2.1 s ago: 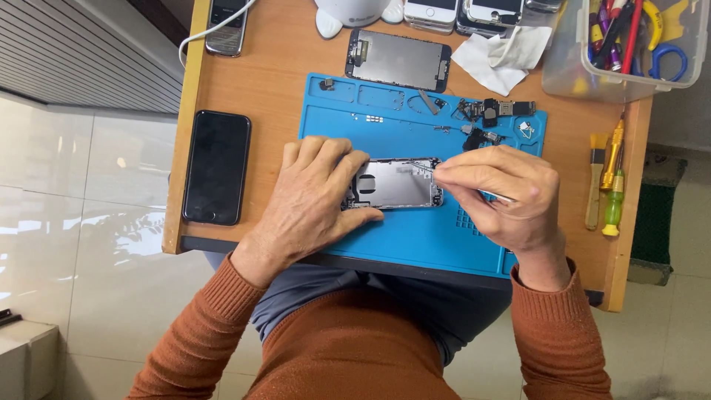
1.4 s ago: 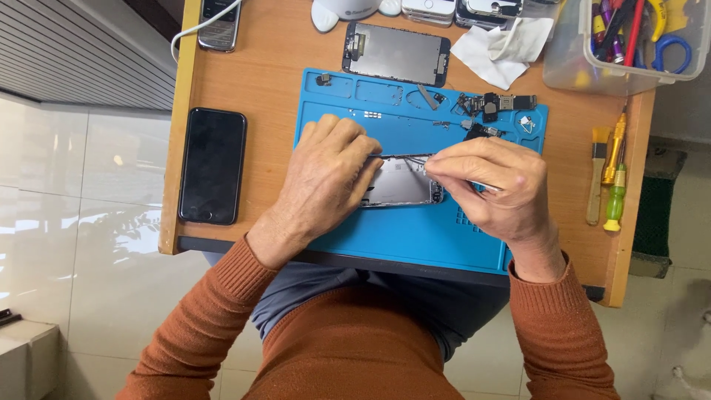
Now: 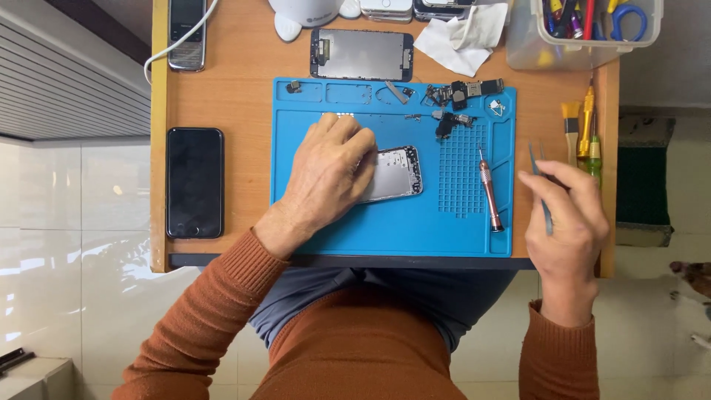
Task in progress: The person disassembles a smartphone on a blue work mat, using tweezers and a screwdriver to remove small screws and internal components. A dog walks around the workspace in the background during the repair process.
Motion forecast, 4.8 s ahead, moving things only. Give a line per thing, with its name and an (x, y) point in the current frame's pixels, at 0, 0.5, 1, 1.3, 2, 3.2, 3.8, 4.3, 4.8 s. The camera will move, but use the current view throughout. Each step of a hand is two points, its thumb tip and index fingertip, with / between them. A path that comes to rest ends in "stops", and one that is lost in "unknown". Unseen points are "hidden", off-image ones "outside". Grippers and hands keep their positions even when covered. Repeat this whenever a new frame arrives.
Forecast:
metal tweezers: (540, 189) (522, 171) stops
rose-gold precision screwdriver: (489, 189) (489, 189) (486, 188) (485, 182) (442, 148) (369, 131) (395, 143) (390, 147) (382, 150)
left hand: (370, 150)/(365, 154) (367, 150)/(366, 150) (325, 134)/(328, 134) (326, 130)/(330, 128) (205, 85)/(245, 136) (296, 100)/(303, 109) (314, 110)/(315, 114) (331, 118)/(334, 125) (340, 125)/(343, 132)
right hand: (537, 181)/(527, 172) (538, 192)/(523, 175) (498, 210)/(497, 182) (497, 182)/(491, 171) (452, 154)/(450, 141) (391, 138)/(375, 131) (415, 147)/(400, 142) (413, 151)/(397, 150) (407, 151)/(393, 151)

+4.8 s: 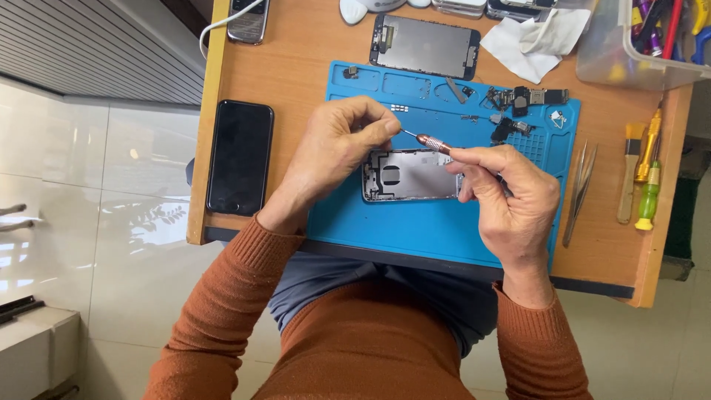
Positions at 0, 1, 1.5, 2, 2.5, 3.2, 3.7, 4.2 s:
rose-gold precision screwdriver: (453, 153) (524, 179) (522, 176) (528, 175) (528, 176) (636, 210) (612, 208) (626, 196)
left hand: (397, 119)/(399, 127) (366, 110)/(368, 116) (380, 120)/(384, 124) (380, 120)/(380, 125) (380, 123)/(379, 126) (363, 125)/(372, 116) (387, 215)/(369, 145) (384, 204)/(366, 143)
right hand: (468, 156)/(453, 154) (516, 181)/(506, 174) (513, 181)/(501, 172) (515, 181)/(502, 172) (511, 184)/(499, 175) (601, 214)/(599, 201) (586, 228)/(591, 209) (576, 221)/(585, 225)

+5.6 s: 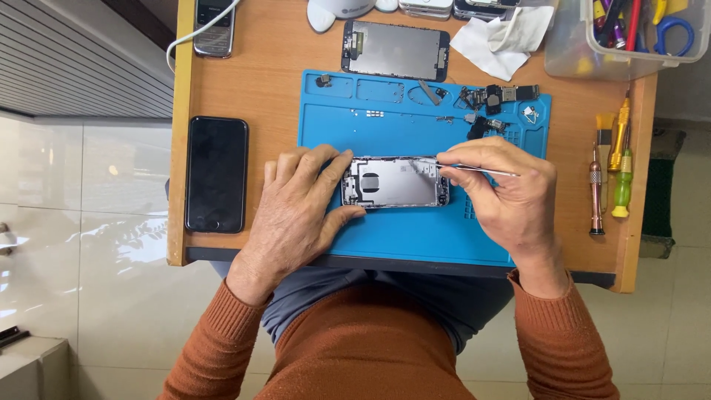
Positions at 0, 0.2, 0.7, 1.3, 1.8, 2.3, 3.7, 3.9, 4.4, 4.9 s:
open silver phone housing: (396, 182) (395, 182) (397, 182) (395, 182) (398, 186) (408, 191) (380, 193) (381, 192) (372, 202) (369, 204)
metal tweezers: (467, 168) (467, 167) (464, 166) (428, 123) (605, 183) (558, 183) (556, 193) stops
left hand: (366, 209)/(348, 153) (366, 210)/(348, 154) (366, 210)/(348, 154) (366, 211)/(348, 155) (366, 213)/(361, 153) (367, 214)/(386, 162) (384, 214)/(369, 201) (387, 227)/(369, 201) (355, 233)/(361, 210) (352, 203)/(348, 183)
right hand: (442, 166)/(443, 159) (443, 166)/(445, 158) (443, 165)/(443, 159) (418, 123)/(416, 121) (569, 175)/(588, 155) (544, 193)/(562, 169) (390, 245)/(389, 250) (397, 237)/(392, 240) (426, 198)/(424, 171) (425, 185)/(423, 178)

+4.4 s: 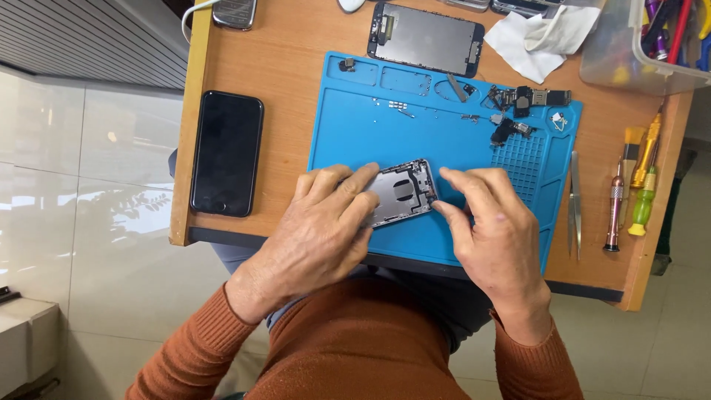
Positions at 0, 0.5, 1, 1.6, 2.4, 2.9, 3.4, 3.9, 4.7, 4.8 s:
left hand: (366, 228)/(374, 205) (367, 197)/(365, 176) (357, 140)/(375, 119) (363, 143)/(371, 118) (363, 143)/(369, 117) (362, 144)/(369, 118) (364, 143)/(365, 122) (384, 243)/(364, 166) (400, 245)/(399, 174) (400, 245)/(399, 175)
right hand: (442, 199)/(443, 170) (443, 185)/(442, 178) (442, 182)/(438, 176) (448, 181)/(444, 176) (449, 179)/(446, 175) (449, 179)/(446, 175) (451, 177)/(447, 174) (445, 185)/(444, 176) (427, 194)/(427, 171) (428, 194)/(426, 171)

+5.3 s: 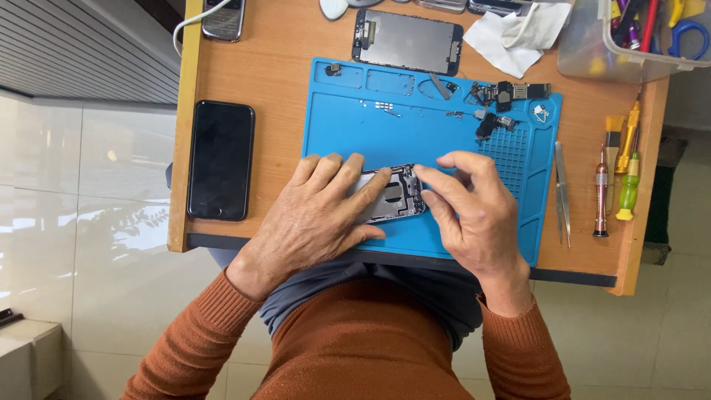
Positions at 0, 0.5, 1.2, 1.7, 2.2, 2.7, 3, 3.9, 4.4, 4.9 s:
rose-gold precision screwdriver: (601, 192) (601, 192) (601, 192) (601, 192) (601, 192) (601, 192) (601, 192) (601, 192) (607, 196) (558, 189)
left hand: (390, 239)/(386, 171) (385, 234)/(384, 170) (379, 230)/(372, 160) (376, 229)/(364, 158) (376, 227)/(365, 158) (377, 226)/(362, 161) (378, 225)/(362, 162) (358, 196)/(347, 157) (358, 187)/(357, 158) (347, 177)/(346, 157)
right hand: (428, 186)/(422, 169) (552, 200)/(564, 181) (551, 195)/(557, 176) (552, 196)/(559, 177) (552, 196)/(561, 177) (553, 195)/(559, 177) (554, 195)/(559, 176) (567, 198)/(575, 184) (600, 215)/(620, 205) (574, 215)/(579, 207)

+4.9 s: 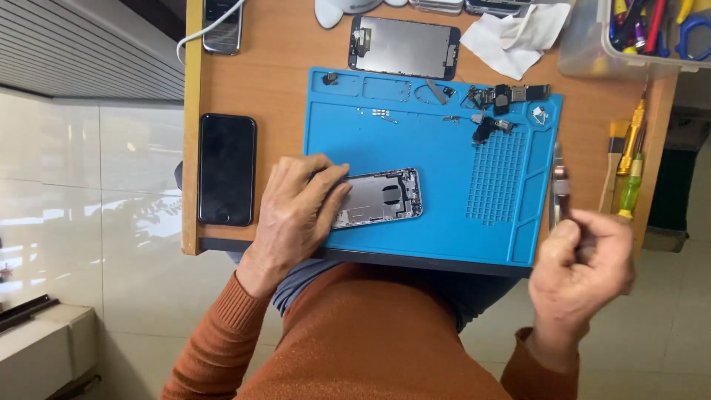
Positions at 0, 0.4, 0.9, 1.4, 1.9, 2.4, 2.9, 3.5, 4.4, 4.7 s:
rose-gold precision screwdriver: (560, 191) (453, 167) (449, 155) (462, 177) (467, 174) (515, 186) (536, 188) (557, 200) (609, 189) (600, 188)
left hand: (347, 184)/(345, 164) (345, 175)/(348, 165) (351, 171)/(354, 163) (362, 168)/(366, 170) (366, 170)/(368, 168) (380, 227)/(362, 172) (311, 214)/(338, 201) (344, 239)/(349, 244) (416, 240)/(415, 255) (421, 235)/(428, 234)
right hand: (575, 217)/(580, 210) (470, 176)/(463, 165) (462, 163)/(455, 153) (481, 186)/(474, 177) (485, 184)/(477, 175) (536, 199)/(536, 188) (558, 202)/(556, 193) (577, 214)/(577, 201) (610, 215)/(615, 198) (597, 215)/(604, 196)

